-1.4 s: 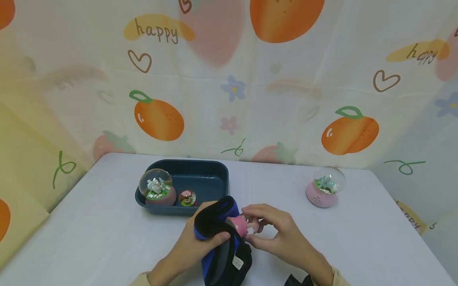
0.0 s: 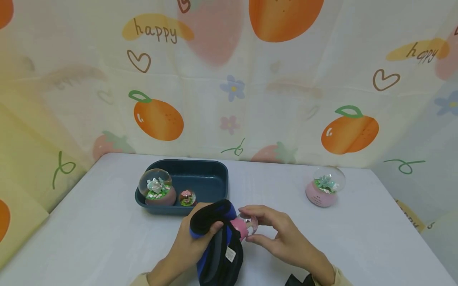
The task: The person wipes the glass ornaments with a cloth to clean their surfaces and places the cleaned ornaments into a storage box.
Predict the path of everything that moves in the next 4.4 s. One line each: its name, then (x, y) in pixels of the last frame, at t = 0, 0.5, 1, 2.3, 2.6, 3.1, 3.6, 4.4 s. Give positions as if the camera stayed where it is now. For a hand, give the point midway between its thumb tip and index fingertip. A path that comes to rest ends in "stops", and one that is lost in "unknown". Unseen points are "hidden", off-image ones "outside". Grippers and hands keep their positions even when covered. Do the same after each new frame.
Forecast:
small snow globe with bright pink base: (245, 227) (244, 224) (247, 218) (247, 223) (247, 227) (244, 229) (242, 229) (239, 229)
left hand: (218, 214) (223, 218) (213, 208) (226, 220) (226, 224) (226, 226) (229, 227) (226, 223)
right hand: (241, 225) (241, 222) (246, 217) (243, 222) (242, 226) (241, 227) (240, 227) (240, 232)

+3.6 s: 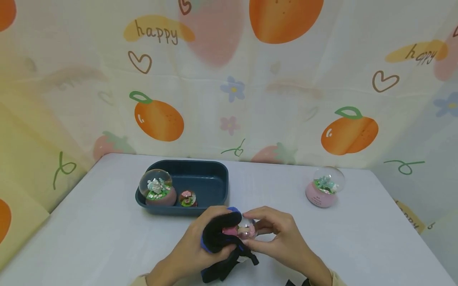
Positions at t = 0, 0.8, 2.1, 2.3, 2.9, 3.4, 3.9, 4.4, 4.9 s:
blue and black cleaning cloth: (224, 242) (222, 244) (221, 241) (222, 242) (222, 239) (221, 237) (217, 233) (218, 244) (220, 243)
small snow globe with bright pink base: (242, 230) (239, 229) (239, 227) (240, 225) (243, 226) (242, 222) (243, 230) (247, 221) (257, 207)
left hand: (229, 227) (226, 223) (227, 225) (226, 222) (227, 224) (224, 221) (220, 223) (225, 222) (224, 220)
right hand: (240, 228) (240, 233) (240, 226) (241, 225) (243, 217) (242, 219) (244, 220) (248, 211) (256, 204)

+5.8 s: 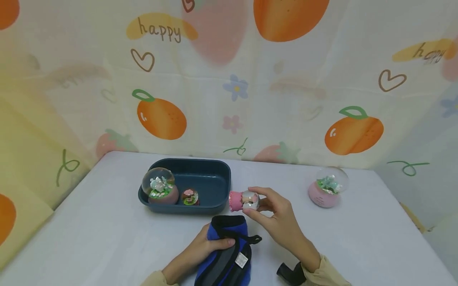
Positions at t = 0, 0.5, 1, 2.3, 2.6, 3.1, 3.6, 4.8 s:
small snow globe with bright pink base: (244, 201) (221, 191) (215, 193) stops
right hand: (242, 200) (218, 189) (207, 190) (228, 189) (250, 191) (279, 184) (308, 175) (322, 184)

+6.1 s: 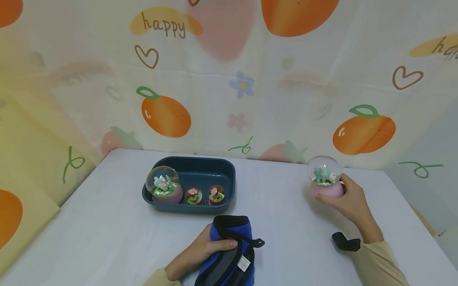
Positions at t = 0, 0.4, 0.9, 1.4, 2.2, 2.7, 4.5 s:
blue and black cleaning cloth: (228, 252) (228, 252) (228, 250) (224, 233) (218, 226) (222, 230) hidden
large snow globe with pale pink base: (325, 178) (313, 176) (291, 184) (272, 196) (261, 208) (253, 211) (256, 221)
right hand: (318, 187) (306, 185) (286, 191) (270, 203) (258, 212) (254, 212) (254, 220)

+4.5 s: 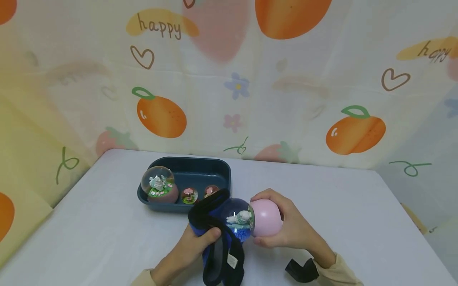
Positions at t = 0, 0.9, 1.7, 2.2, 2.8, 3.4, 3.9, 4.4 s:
blue and black cleaning cloth: hidden (223, 232) (212, 237) (220, 238) (216, 238) (221, 237) (214, 239) (216, 239)
large snow globe with pale pink base: (250, 218) (253, 214) (250, 226) (248, 222) (248, 226) (249, 225) (248, 232) (251, 223)
right hand: (248, 218) (250, 215) (247, 224) (246, 221) (245, 225) (246, 224) (245, 229) (250, 221)

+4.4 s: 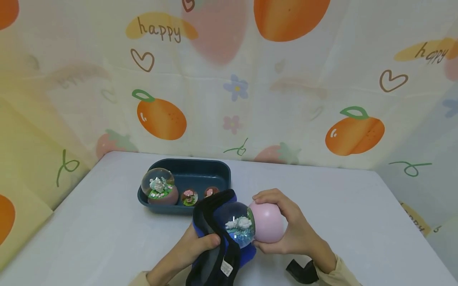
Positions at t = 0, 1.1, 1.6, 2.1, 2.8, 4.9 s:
large snow globe with pale pink base: (250, 224) (248, 219) (243, 222) (242, 226) (244, 228) (247, 234)
right hand: (250, 222) (248, 219) (246, 223) (243, 226) (242, 230) (245, 231)

